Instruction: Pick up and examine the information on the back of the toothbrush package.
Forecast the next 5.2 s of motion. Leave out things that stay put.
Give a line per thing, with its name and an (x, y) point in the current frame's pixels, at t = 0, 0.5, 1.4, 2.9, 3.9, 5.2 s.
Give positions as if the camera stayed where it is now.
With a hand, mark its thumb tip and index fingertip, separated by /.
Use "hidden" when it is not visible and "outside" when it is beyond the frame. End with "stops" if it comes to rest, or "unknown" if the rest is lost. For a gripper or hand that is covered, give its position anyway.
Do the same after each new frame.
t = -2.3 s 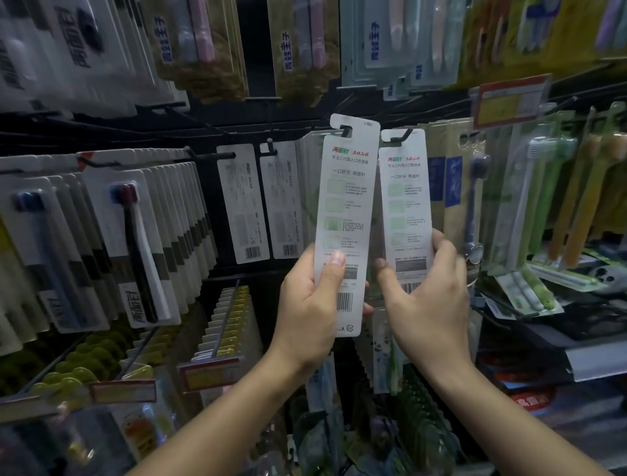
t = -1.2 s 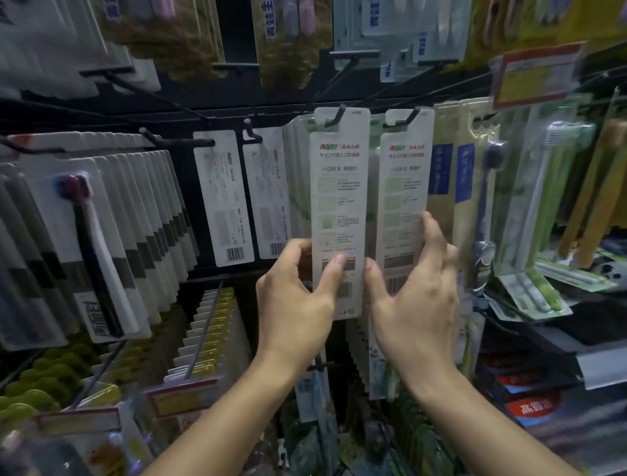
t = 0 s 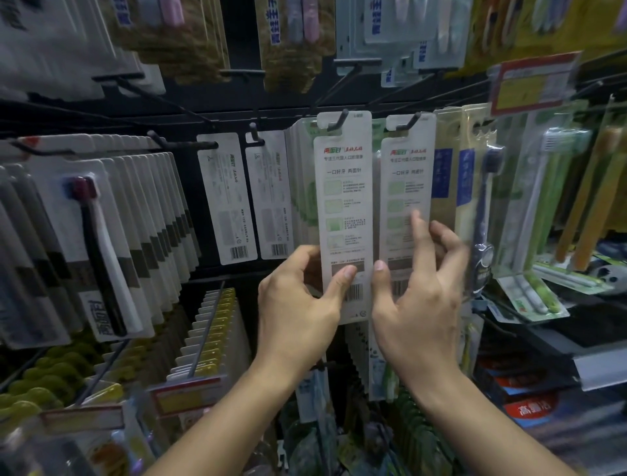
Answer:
white-card blue toothbrush twin pack: (227, 199) (227, 199) (227, 199) (219, 196) (199, 223) (140, 268)
white-card black and white toothbrush twin pack: (269, 195) (269, 195) (269, 195) (256, 191) (253, 211) (237, 255)
left hand: (354, 265)/(345, 246) (336, 274)/(307, 251) (241, 236)/(234, 220) (231, 227)/(228, 222) (194, 244)/(179, 214) (140, 299)/(121, 259)
right hand: (385, 261)/(422, 214) (379, 261)/(422, 214) (239, 231)/(253, 214) (258, 231)/(270, 217) (259, 250)/(265, 233) (263, 295)/(271, 281)

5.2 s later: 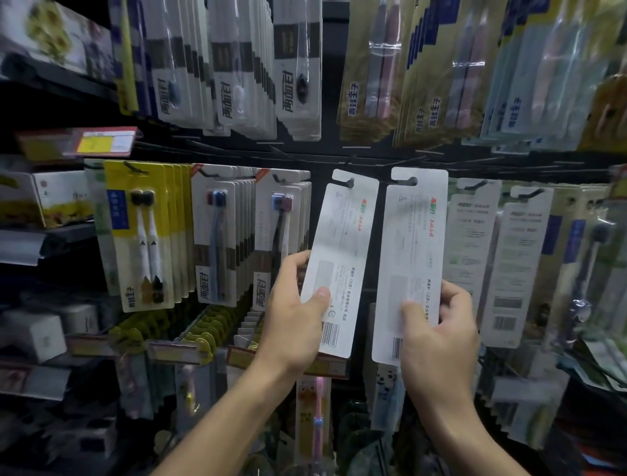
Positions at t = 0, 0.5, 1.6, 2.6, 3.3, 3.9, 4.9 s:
white-card blue toothbrush twin pack: (339, 263) (317, 262) (176, 249) (193, 243) (183, 243) (338, 280) (338, 280)
white-card black and white toothbrush twin pack: (411, 267) (391, 268) (282, 254) (279, 250) stops
left hand: (325, 283)/(324, 256) (307, 291)/(301, 260) (186, 272)/(181, 252) (190, 270)/(194, 259) (194, 278)/(169, 248) (252, 287)/(254, 275) (460, 286)/(453, 265)
right hand: (408, 298)/(422, 289) (390, 301)/(403, 290) (285, 283)/(295, 268) (280, 271)/(288, 266) (282, 274)/(289, 271) (326, 281)/(334, 271) (507, 281)/(529, 269)

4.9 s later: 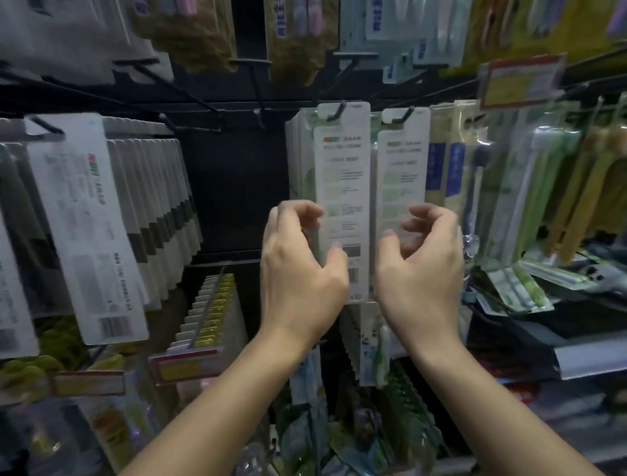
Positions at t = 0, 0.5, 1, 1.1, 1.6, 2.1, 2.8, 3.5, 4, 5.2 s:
green and white toothbrush twin pack: (343, 201) (345, 199) (338, 203) (337, 204) (340, 196) (321, 188) (343, 206) (330, 201) (333, 189) (350, 205)
pink and gray toothbrush twin pack: (400, 196) (401, 197) (397, 202) (395, 203) (409, 191) (428, 180) (429, 201) (406, 214) (409, 207) (406, 215)
left hand: (338, 241)/(324, 216) (352, 236)/(343, 231) (348, 249)/(349, 234) (348, 249)/(348, 234) (349, 250)/(349, 226) (317, 255)/(312, 214) (341, 266)/(303, 231) (345, 260)/(296, 228) (350, 245)/(301, 216) (373, 252)/(327, 227)
right hand: (390, 226)/(412, 208) (383, 249)/(438, 217) (363, 258)/(431, 214) (362, 259)/(427, 213) (372, 256)/(431, 220) (402, 266)/(427, 220) (413, 263)/(402, 249) (428, 256)/(421, 240) (434, 246)/(422, 234) (430, 238)/(413, 241)

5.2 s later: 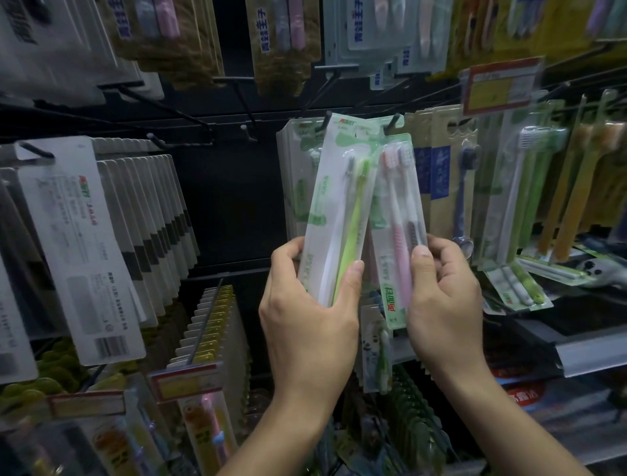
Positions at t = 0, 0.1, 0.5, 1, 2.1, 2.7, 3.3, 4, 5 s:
green and white toothbrush twin pack: (340, 214) (340, 214) (358, 210) (326, 208) (318, 207) (321, 206) (320, 209) (320, 209) hidden
pink and gray toothbrush twin pack: (398, 221) (398, 221) (406, 221) (390, 219) (375, 205) (372, 205) (380, 208) (373, 205) hidden
left hand: (366, 260)/(318, 237) (368, 261)/(319, 237) (382, 269)/(329, 239) (358, 258)/(307, 239) (344, 246)/(300, 235) (349, 252)/(299, 230) (342, 254)/(298, 233) (286, 264)/(273, 256) (22, 310)/outside
right hand: (423, 242)/(405, 246) (423, 243)/(405, 244) (422, 242)/(408, 248) (420, 241)/(403, 238) (398, 237)/(400, 226) (395, 240)/(401, 230) (401, 246)/(409, 238) (375, 251)/(397, 215) (94, 306)/(128, 270)

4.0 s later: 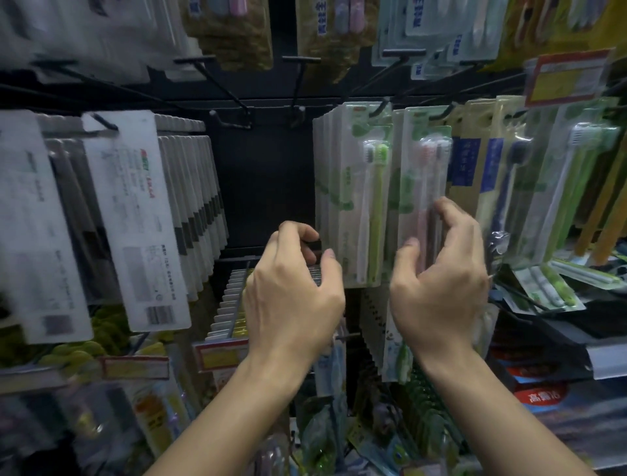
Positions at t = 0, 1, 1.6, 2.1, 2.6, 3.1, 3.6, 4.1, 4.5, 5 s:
white-card blue toothbrush twin pack: (34, 231) (34, 231) (33, 216) (0, 200) outside outside outside outside outside (20, 233)
white-card black and white toothbrush twin pack: (137, 222) (137, 222) (139, 211) (128, 196) (129, 193) (126, 202) (135, 223) (118, 220) (116, 220) (122, 225)
left hand: (330, 247)/(318, 239) (83, 275)/(57, 266) (86, 285)/outside (77, 286)/outside outside outside outside outside outside (3, 276)/outside
right hand: (418, 240)/(443, 206) (148, 276)/(178, 244) (112, 293)/(176, 229) (105, 292)/(173, 226) (114, 294)/(155, 226) (126, 284)/(136, 271) (144, 278)/(149, 264) (128, 274)/(138, 263) (123, 267)/(129, 254) (129, 265)/(134, 256)

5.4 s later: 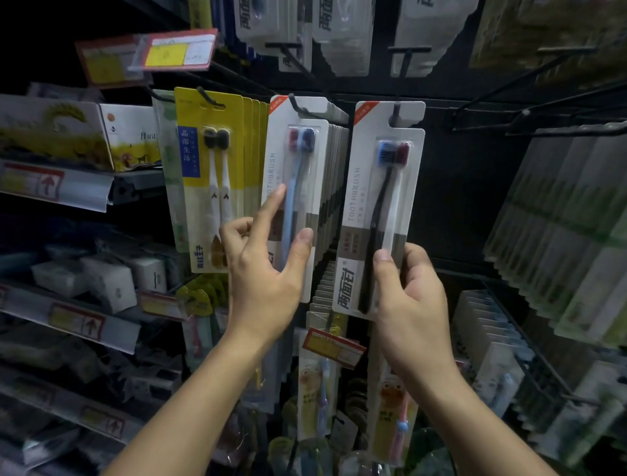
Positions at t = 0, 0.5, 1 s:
left hand: (307, 232)/(278, 185) (297, 233)/(271, 198) (305, 236)/(273, 202)
right hand: (383, 250)/(373, 248) (384, 244)/(378, 246) (382, 239)/(386, 246)

